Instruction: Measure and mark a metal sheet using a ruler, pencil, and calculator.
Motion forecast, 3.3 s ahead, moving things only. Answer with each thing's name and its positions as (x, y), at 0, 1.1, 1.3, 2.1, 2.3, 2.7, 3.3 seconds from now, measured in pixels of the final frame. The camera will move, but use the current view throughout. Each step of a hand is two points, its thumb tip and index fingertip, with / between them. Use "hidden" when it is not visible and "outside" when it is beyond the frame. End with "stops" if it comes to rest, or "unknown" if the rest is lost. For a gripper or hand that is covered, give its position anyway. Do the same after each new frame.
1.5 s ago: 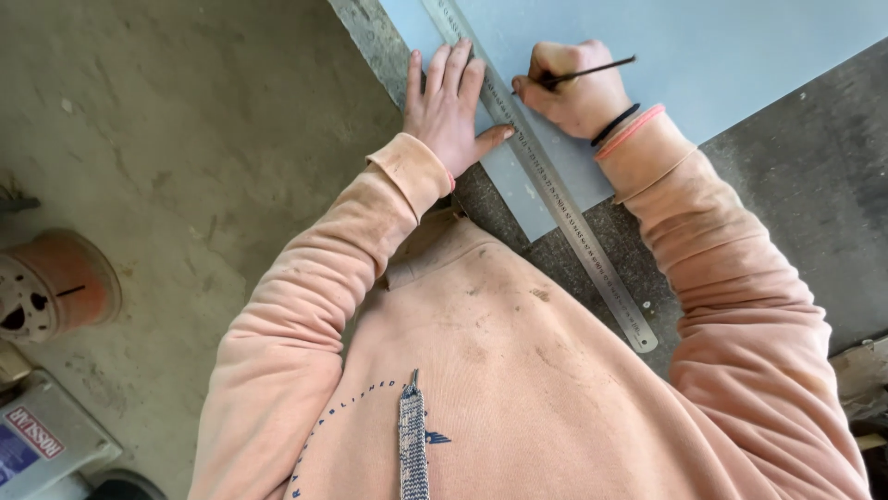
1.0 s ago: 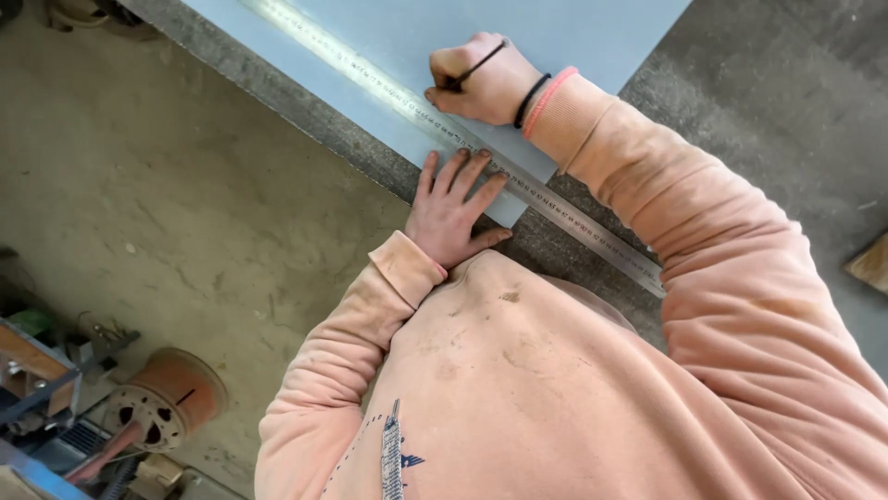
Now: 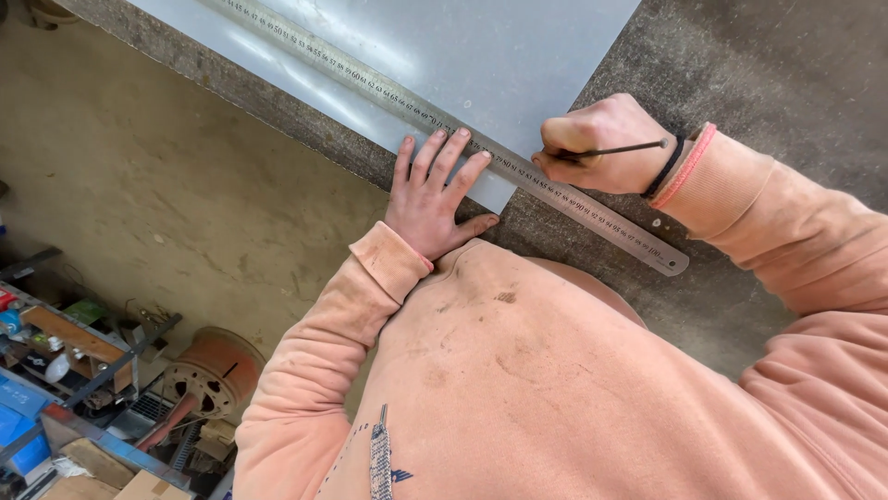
long steel ruler: (441, 122) (444, 95) (415, 71) outside outside outside outside
thin dark scriber pencil: (608, 151) (625, 143) (598, 226) (585, 175) (581, 174) (584, 170) (588, 195)
left hand: (499, 218)/(483, 153) (510, 207)/(512, 123) (455, 178)/(453, 103) outside outside outside outside
right hand: (540, 164)/(571, 154) (558, 130)/(551, 106) (545, 186)/(527, 162) (572, 132)/(586, 109) (571, 127)/(585, 108) (577, 133)/(589, 112) (594, 147)/(586, 124)

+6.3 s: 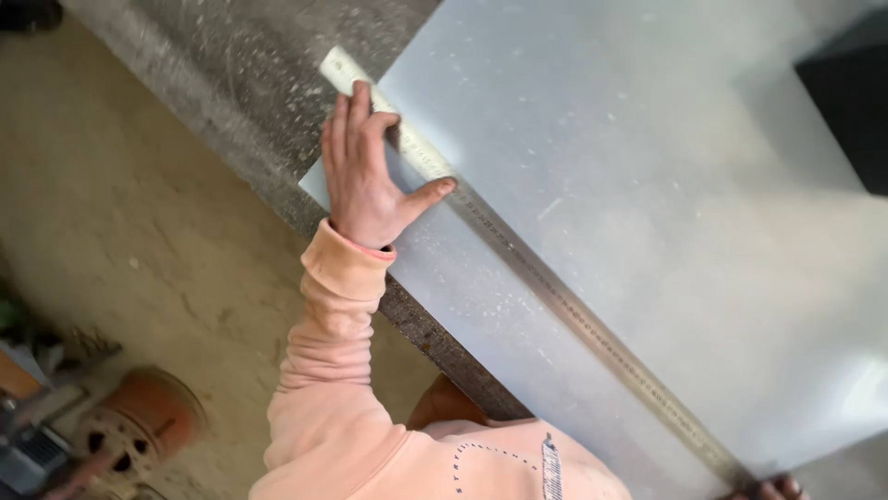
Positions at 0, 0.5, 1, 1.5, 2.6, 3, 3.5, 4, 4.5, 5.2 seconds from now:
long steel ruler: (597, 340) (640, 397) (627, 383) (635, 392) (614, 381) (614, 377) (566, 336) (572, 290) (493, 227) (494, 232)
thin dark scriber pencil: hidden outside outside outside outside outside outside (726, 276) (421, 31) (410, 62)
left hand: (443, 182)/(383, 117) (425, 204)/(380, 134) (416, 177)/(370, 121) (428, 193)/(380, 125) (415, 170)/(364, 108) (415, 169)/(364, 111) (427, 187)/(362, 104) (452, 172)/(396, 110) (442, 168)/(373, 97) (442, 175)/(370, 98)

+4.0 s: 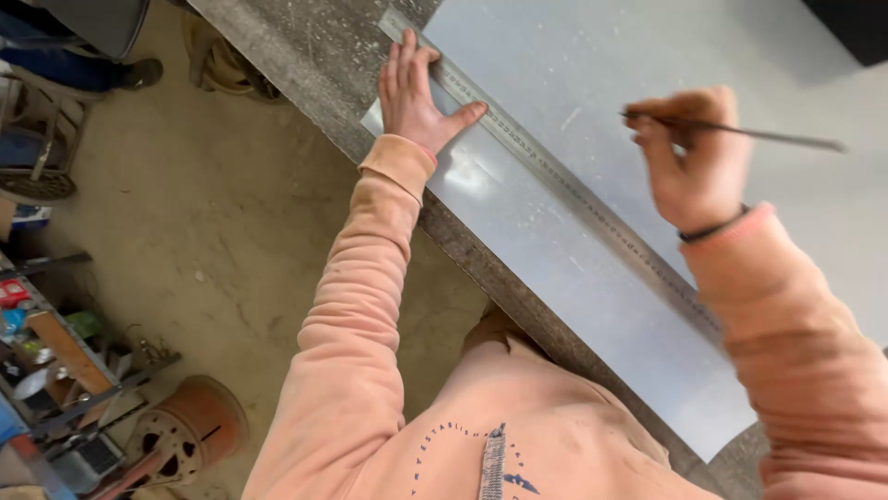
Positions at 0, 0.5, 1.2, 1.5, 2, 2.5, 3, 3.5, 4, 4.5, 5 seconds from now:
long steel ruler: (597, 212) (517, 138) (518, 144) (529, 151) (559, 179) (572, 189) (568, 186) (588, 216) (628, 239) (634, 253) (647, 271)
thin dark scriber pencil: (733, 131) outside outside (446, 6) (501, 46) (500, 44) (496, 46) (529, 86) (594, 129) (574, 122) (615, 164)
left hand: (481, 105)/(432, 50) (471, 93)/(413, 36) (471, 100)/(410, 38) (469, 101)/(414, 40) (470, 101)/(420, 45) (474, 105)/(440, 57) (517, 165)/(460, 96) (519, 165)/(467, 99) (521, 160)/(472, 95) (575, 211)/(523, 147) (577, 215)/(526, 146)
right hand: (648, 125)/(665, 114) (417, 9)/outside (414, 17)/(415, 7) (418, 19)/(419, 11) (465, 62)/(473, 56) (468, 68)/(472, 59) (465, 70)/(470, 60) (497, 102)/(503, 94) (554, 153)/(559, 143) (547, 150)/(554, 139) (581, 178)/(588, 171)

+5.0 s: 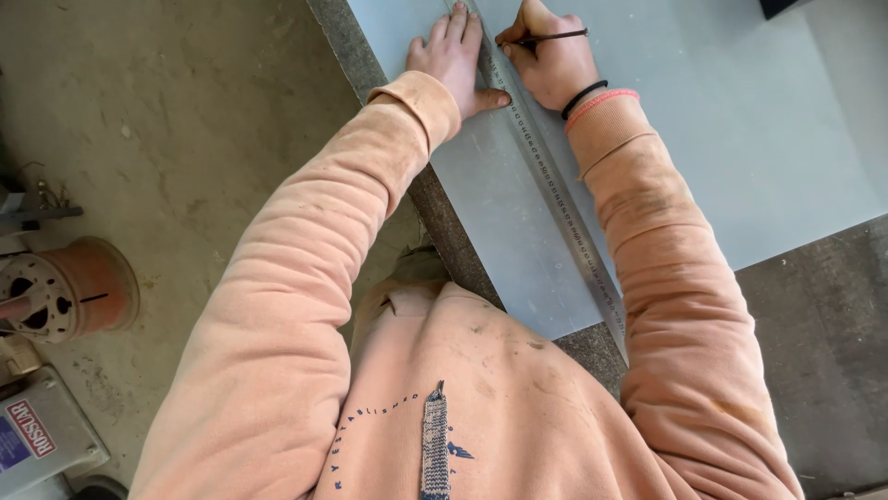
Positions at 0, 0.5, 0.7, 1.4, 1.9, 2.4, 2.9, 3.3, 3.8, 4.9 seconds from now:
long steel ruler: (548, 181) (565, 212) (567, 211) (581, 236) (595, 262) (598, 276) (613, 308) (614, 315) (618, 319) (580, 290)
thin dark scriber pencil: (544, 37) (569, 93) (571, 89) (580, 128) (610, 179) (608, 176) (645, 246) (664, 288) (660, 288) (743, 322)
left hand: (502, 103)/(474, 8) (504, 95)/(474, 28) (511, 109)/(489, 57) (534, 176)/(514, 99) (537, 171)/(520, 109) (550, 297)/(573, 234) (548, 298)/(576, 237) (546, 299)/(578, 237) (568, 352)/(609, 309) (563, 357)/(601, 328)
right hand: (510, 45)/(518, 36) (539, 102)/(547, 93) (539, 101)/(547, 90) (552, 131)/(552, 122) (575, 180)/(584, 175) (575, 179)/(571, 169) (607, 237)/(610, 237) (619, 272)/(633, 272) (623, 274)/(633, 274) (678, 303)/(693, 307)

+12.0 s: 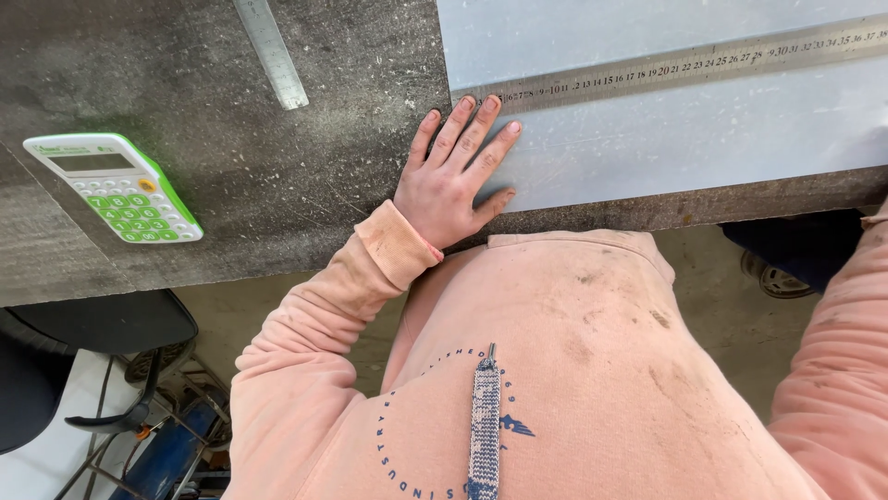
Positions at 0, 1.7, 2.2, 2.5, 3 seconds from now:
long steel ruler: (708, 61) (708, 35) stops
green and white calculator: (114, 187) (107, 178) (166, 82) outside outside
left hand: (512, 188)/(516, 127) (171, 190)/(33, 175) (160, 79)/outside outside outside

